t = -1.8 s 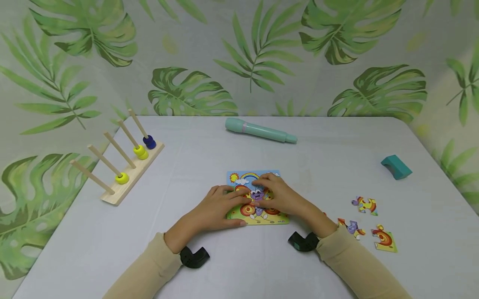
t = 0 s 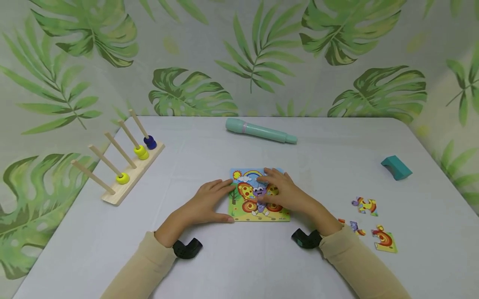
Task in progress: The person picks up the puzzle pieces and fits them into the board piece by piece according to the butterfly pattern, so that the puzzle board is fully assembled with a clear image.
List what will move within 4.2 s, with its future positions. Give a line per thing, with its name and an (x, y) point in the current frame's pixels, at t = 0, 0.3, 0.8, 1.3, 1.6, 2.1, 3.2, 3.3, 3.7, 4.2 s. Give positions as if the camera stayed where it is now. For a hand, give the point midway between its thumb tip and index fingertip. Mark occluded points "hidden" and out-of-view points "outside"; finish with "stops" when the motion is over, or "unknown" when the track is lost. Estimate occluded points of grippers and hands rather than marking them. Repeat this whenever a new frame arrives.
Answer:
yellow upper wing puzzle piece: (366, 205) (366, 205) (366, 205) (366, 205) (366, 205) (365, 205) (366, 205) (366, 203) (364, 197) (299, 195)
right hand: (261, 187) (278, 177) (351, 184) (366, 194) (365, 199) (362, 201) (360, 203) (361, 202) (357, 196) (296, 196)

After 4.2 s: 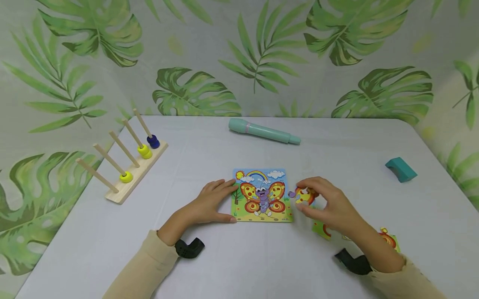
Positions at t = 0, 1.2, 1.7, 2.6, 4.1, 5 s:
yellow upper wing puzzle piece: (302, 196) (276, 193) (276, 193) (276, 192) hidden (277, 190)
right hand: (299, 197) (272, 194) (272, 194) (280, 190) unknown

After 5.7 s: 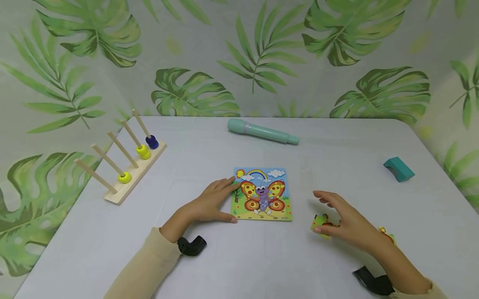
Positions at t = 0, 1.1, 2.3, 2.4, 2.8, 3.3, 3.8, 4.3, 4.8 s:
green corner puzzle piece: (322, 225) (322, 225) (319, 220) (316, 219) (278, 211) (243, 205) stops
right hand: (315, 208) (322, 221) (319, 217) (315, 217) (279, 209) (251, 202) (247, 203) stops

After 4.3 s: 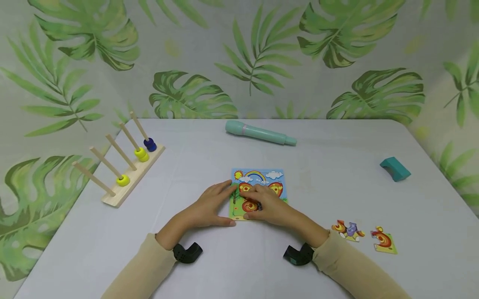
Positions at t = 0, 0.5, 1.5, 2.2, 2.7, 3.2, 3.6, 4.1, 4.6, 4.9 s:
purple butterfly body puzzle piece: (348, 230) (348, 230) (348, 230) (348, 230) (348, 230) (348, 230) (348, 230) (349, 231) (343, 226) (315, 215)
left hand: (240, 203) (238, 216) stops
right hand: (244, 203) (244, 203) (246, 201) (312, 205) (345, 219) (348, 225) (348, 226) (347, 231) (340, 226) (315, 216)

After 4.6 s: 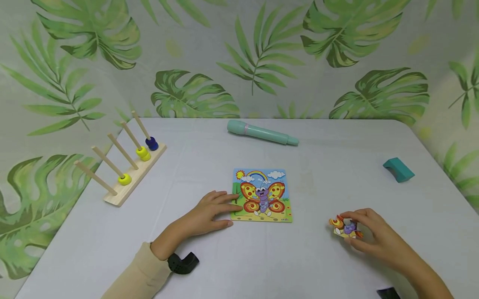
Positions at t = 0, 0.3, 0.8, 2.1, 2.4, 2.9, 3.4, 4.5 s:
purple butterfly body puzzle piece: (347, 228) (319, 216) (267, 208) (260, 208) stops
right hand: (343, 227) (317, 217) (269, 209) (261, 208) (263, 207) (264, 206) (265, 201) (266, 200)

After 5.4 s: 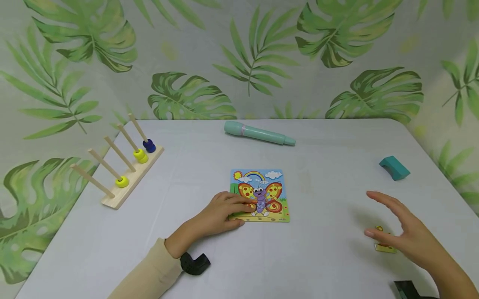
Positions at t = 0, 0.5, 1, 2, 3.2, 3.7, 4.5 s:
orange lower wing corner puzzle piece: (383, 241) (383, 241) (383, 240) (362, 220) (276, 207) stops
right hand: (368, 211) (384, 230) (381, 235) (362, 218) (278, 205) stops

